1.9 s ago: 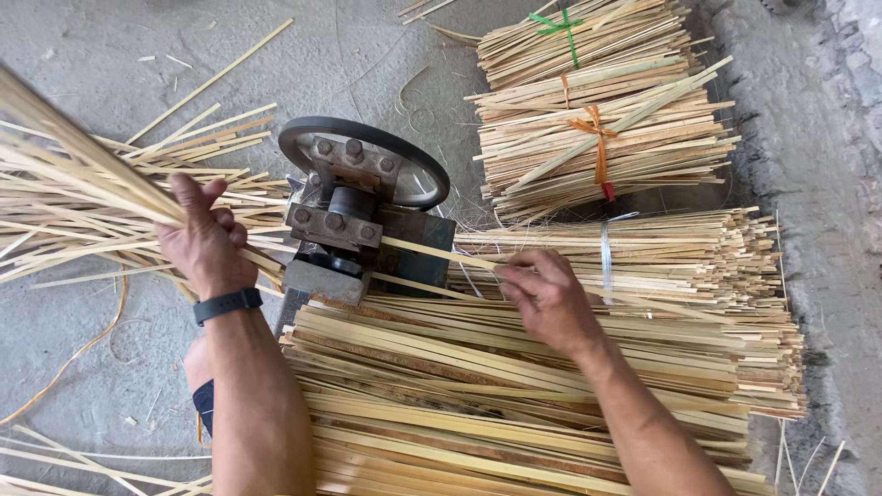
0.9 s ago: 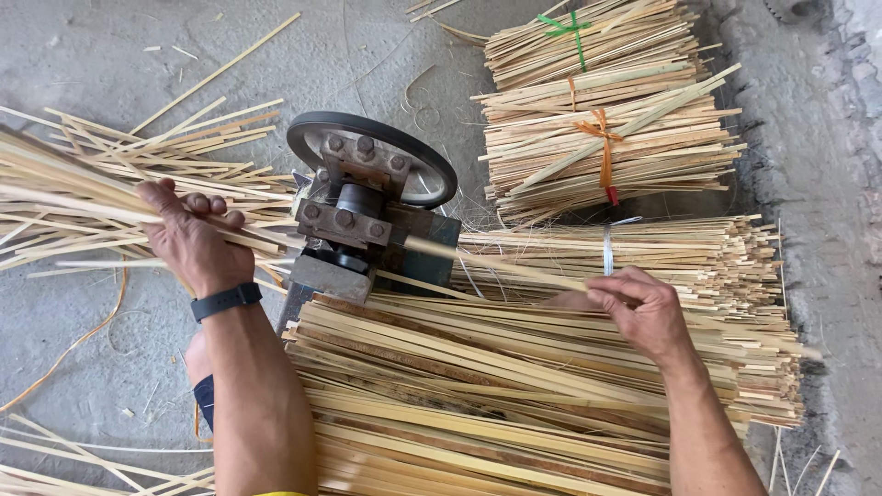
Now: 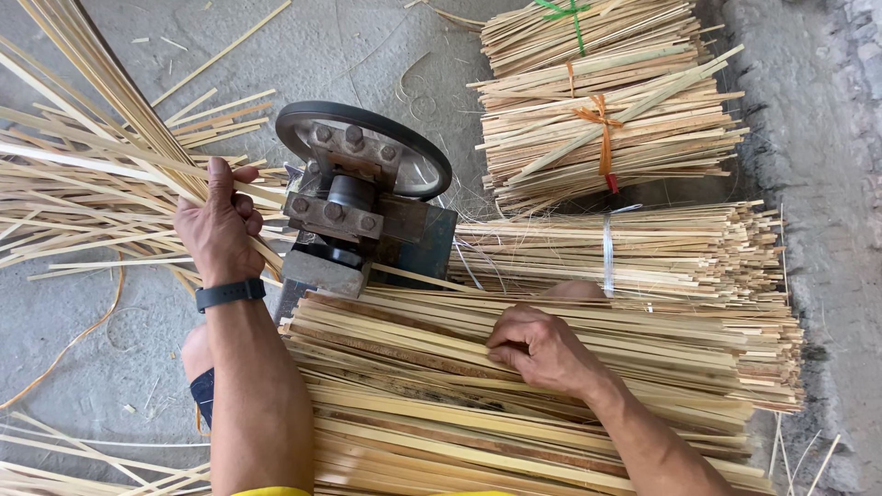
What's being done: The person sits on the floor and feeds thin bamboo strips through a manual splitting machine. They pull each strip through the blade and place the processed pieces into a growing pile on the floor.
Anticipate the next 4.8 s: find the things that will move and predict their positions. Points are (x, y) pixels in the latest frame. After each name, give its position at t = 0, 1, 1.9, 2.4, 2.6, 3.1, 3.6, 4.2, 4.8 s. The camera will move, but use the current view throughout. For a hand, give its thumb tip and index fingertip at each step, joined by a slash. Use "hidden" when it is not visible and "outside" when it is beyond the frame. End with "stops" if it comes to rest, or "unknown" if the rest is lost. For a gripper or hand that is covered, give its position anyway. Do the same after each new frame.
bunch of split bamboo strips: (145, 127) (105, 166) (114, 151) (128, 129) (142, 131) (142, 130) (120, 174) (141, 119) (115, 171)
thin bamboo strip: hidden hidden (606, 282) (387, 223) (275, 188) (100, 137) hidden hidden hidden
brown bamboo strip: hidden hidden hidden hidden hidden (583, 306) (600, 287) (211, 172) hidden
left hand: (212, 156)/(221, 173) (163, 163)/(183, 179) (167, 165)/(191, 179) (203, 156)/(211, 170) (216, 155)/(223, 168) (206, 157)/(216, 174) (163, 165)/(181, 175) (218, 156)/(225, 170) (158, 163)/(177, 180)
right hand: (492, 356)/(490, 352) (521, 271)/(516, 268) (573, 285)/(565, 277) (492, 310)/(484, 298) (516, 299)/(508, 289) (539, 305)/(532, 300) (550, 285)/(550, 277) (515, 296)/(514, 295) (583, 285)/(579, 282)

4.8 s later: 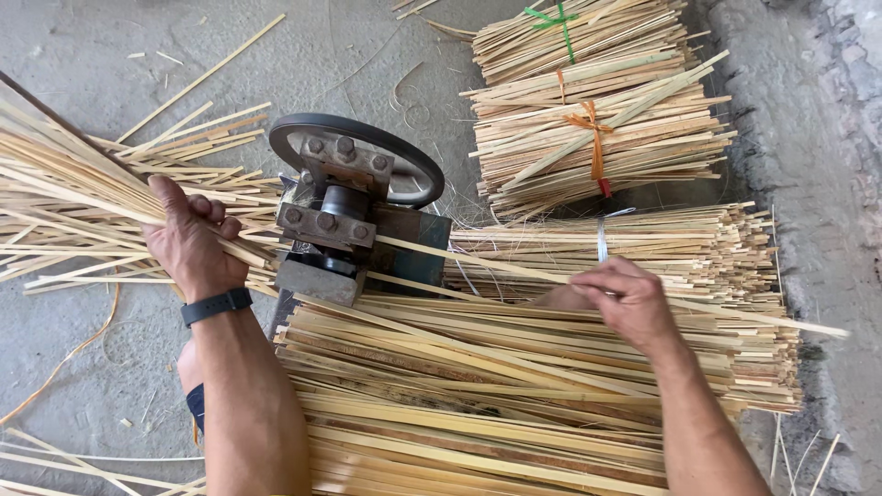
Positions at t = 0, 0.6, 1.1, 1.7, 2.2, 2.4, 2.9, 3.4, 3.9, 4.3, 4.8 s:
bunch of split bamboo strips: (110, 186) (139, 147) (144, 150) (114, 189) (144, 146) (148, 147) (119, 186) (131, 144) (137, 144) (118, 188) (134, 141)
thin bamboo strip: (606, 287) (250, 192) (110, 148) hidden hidden hidden hidden hidden hidden hidden hidden
thin bamboo strip: hidden hidden (561, 316) (605, 285) (368, 229) (209, 184) hidden hidden hidden hidden hidden
brown bamboo strip: hidden hidden hidden hidden hidden (564, 296) (598, 287) (442, 253) (136, 163) hidden hidden
thin bamboo strip: hidden hidden hidden hidden hidden hidden hidden hidden (560, 293) (594, 285) (336, 226)
left hand: (153, 176)/(172, 193) (212, 166)/(218, 178) (207, 170)/(214, 183) (143, 178)/(164, 199) (219, 169)/(219, 180) (218, 168)/(222, 176) (161, 180)/(181, 193) (211, 170)/(211, 178) (207, 168)/(211, 181) (148, 181)/(166, 194) (208, 166)/(208, 179)
right hand: (576, 289)/(572, 286) (510, 311)/(511, 306) (523, 320)/(524, 312) (535, 283)/(536, 270) (527, 293)/(534, 269) (529, 302)/(525, 298) (576, 290)/(574, 281) (497, 291)/(494, 266) (536, 293)/(531, 290) (549, 277)/(548, 275) (533, 305)/(527, 292)

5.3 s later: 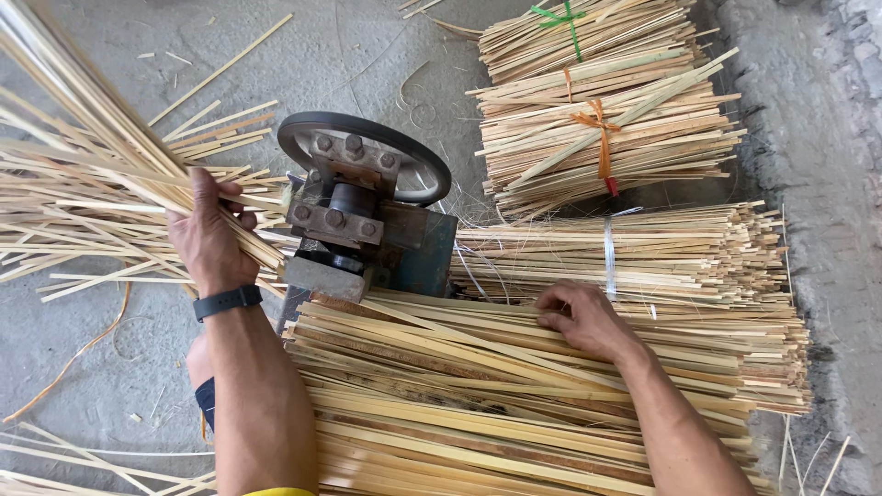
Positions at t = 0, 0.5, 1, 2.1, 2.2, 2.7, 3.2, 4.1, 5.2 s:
bunch of split bamboo strips: (131, 152) (112, 187) (129, 153) (112, 188) (114, 171) (131, 157) (103, 169) (104, 201) (102, 204)
thin bamboo strip: (565, 317) (632, 288) (382, 238) hidden hidden hidden hidden hidden hidden
brown bamboo strip: hidden hidden hidden (443, 252) (363, 233) (131, 157) hidden hidden hidden
brown bamboo strip: hidden hidden hidden hidden hidden hidden (587, 313) (379, 236) hidden
left hand: (192, 171)/(203, 184) (165, 174)/(169, 181) (211, 170)/(212, 180) (174, 177)/(172, 188) (197, 174)/(188, 184) (209, 168)/(210, 179) (185, 174)/(175, 178) (179, 177)/(138, 184) (176, 180)/(134, 183)
right hand: (539, 321)/(539, 310) (615, 295)/(610, 284) (549, 299)/(566, 256) (530, 297)/(533, 273) (542, 294)/(551, 263) (539, 322)/(530, 314) (559, 319)/(546, 310) (552, 295)/(563, 264) (575, 284)/(570, 285)

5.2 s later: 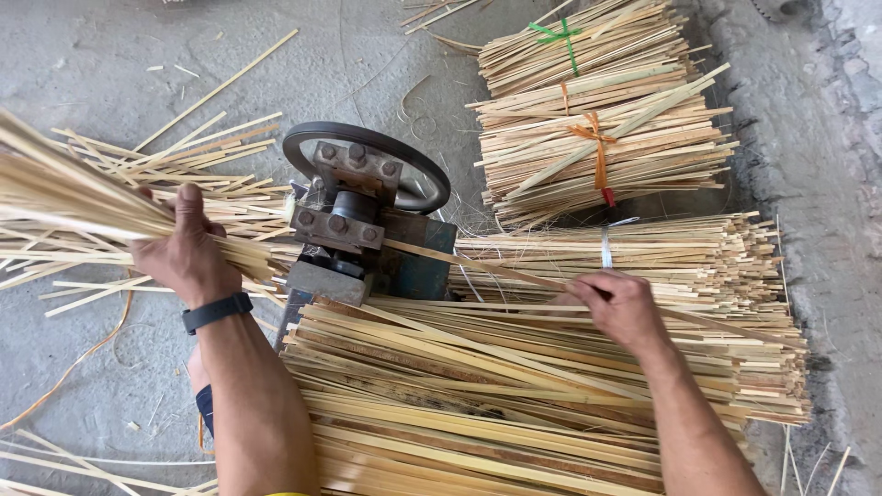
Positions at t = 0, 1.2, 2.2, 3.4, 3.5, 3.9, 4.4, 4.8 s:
bunch of split bamboo strips: (117, 207) (115, 212) (131, 186) (134, 172) (127, 186) (128, 203) (134, 165) (134, 162)
thin bamboo strip: hidden hidden hidden (554, 321) (561, 313) (611, 290) (394, 247) (141, 176)
left hand: (189, 185)/(147, 188) (155, 188)/(141, 198) (180, 181)/(182, 190) (199, 179)/(191, 184) (183, 179)/(179, 185) (184, 182)/(177, 188) (231, 181)/(214, 184) (223, 181)/(209, 180)
right hand: (574, 290)/(569, 291) (588, 296)/(585, 290) (617, 301)/(616, 300) (545, 324)/(536, 322) (565, 312)/(554, 311) (612, 298)/(611, 293) (565, 304)/(586, 262) (534, 344)/(539, 346)

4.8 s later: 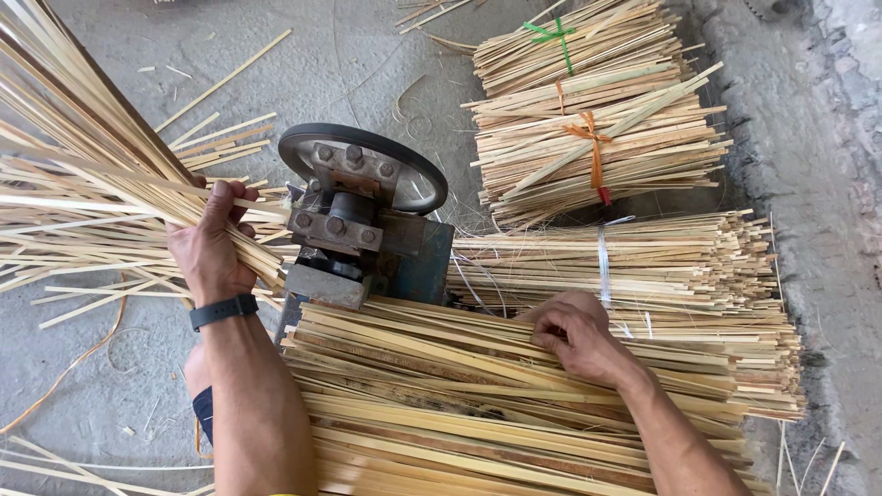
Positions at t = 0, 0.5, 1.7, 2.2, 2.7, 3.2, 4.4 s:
bunch of split bamboo strips: (131, 163) (116, 192) (145, 164) (128, 177) stops
thin bamboo strip: hidden (551, 334) (260, 198) hidden hidden hidden hidden
thin bamboo strip: hidden hidden (554, 304) (615, 292) (345, 232) hidden hidden
thin bamboo strip: hidden hidden hidden hidden hidden (591, 328) (152, 179)
left hand: (221, 182)/(207, 181) (168, 179)/(180, 192) (235, 183)/(233, 182) (204, 185)/(195, 179) (220, 183)/(197, 182) (196, 177)/(202, 186) (214, 181)/(193, 179)
right hand: (533, 345)/(538, 347) (575, 341)/(571, 336) (523, 315)/(525, 302) (608, 295)/(606, 292) (525, 320)/(525, 316) (574, 333)/(571, 334) (528, 354)/(524, 341)

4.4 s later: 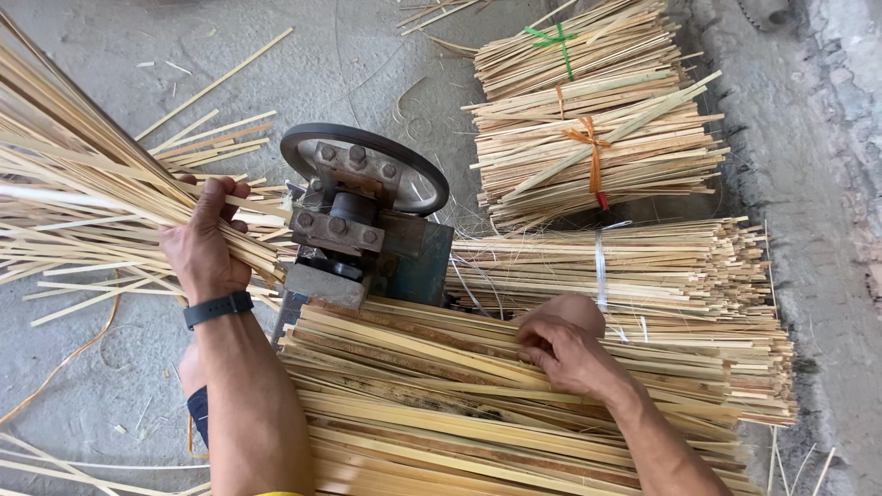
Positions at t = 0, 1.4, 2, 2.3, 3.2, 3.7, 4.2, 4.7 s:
bunch of split bamboo strips: (131, 176) (127, 183) (132, 192) (121, 216) (107, 187) (101, 217) (109, 177) (126, 185)
brown bamboo strip: hidden hidden hidden (600, 299) (143, 169) hidden hidden hidden
thin bamboo strip: hidden hidden hidden hidden (541, 350) (601, 299) (282, 219) hidden
left hand: (214, 182)/(192, 179) (209, 183)/(183, 184) (192, 180)/(184, 182) (147, 184)/(143, 188) (200, 186)/(171, 184) (152, 189)/(131, 185) (211, 182)/(185, 182) (194, 180)/(184, 183)
right hand: (525, 356)/(522, 344) (512, 351)/(515, 351) (519, 355)/(515, 354) (597, 301)/(593, 299) (531, 357)/(527, 354) (552, 298)/(554, 291) (509, 352)/(509, 333) (514, 343)/(516, 321)

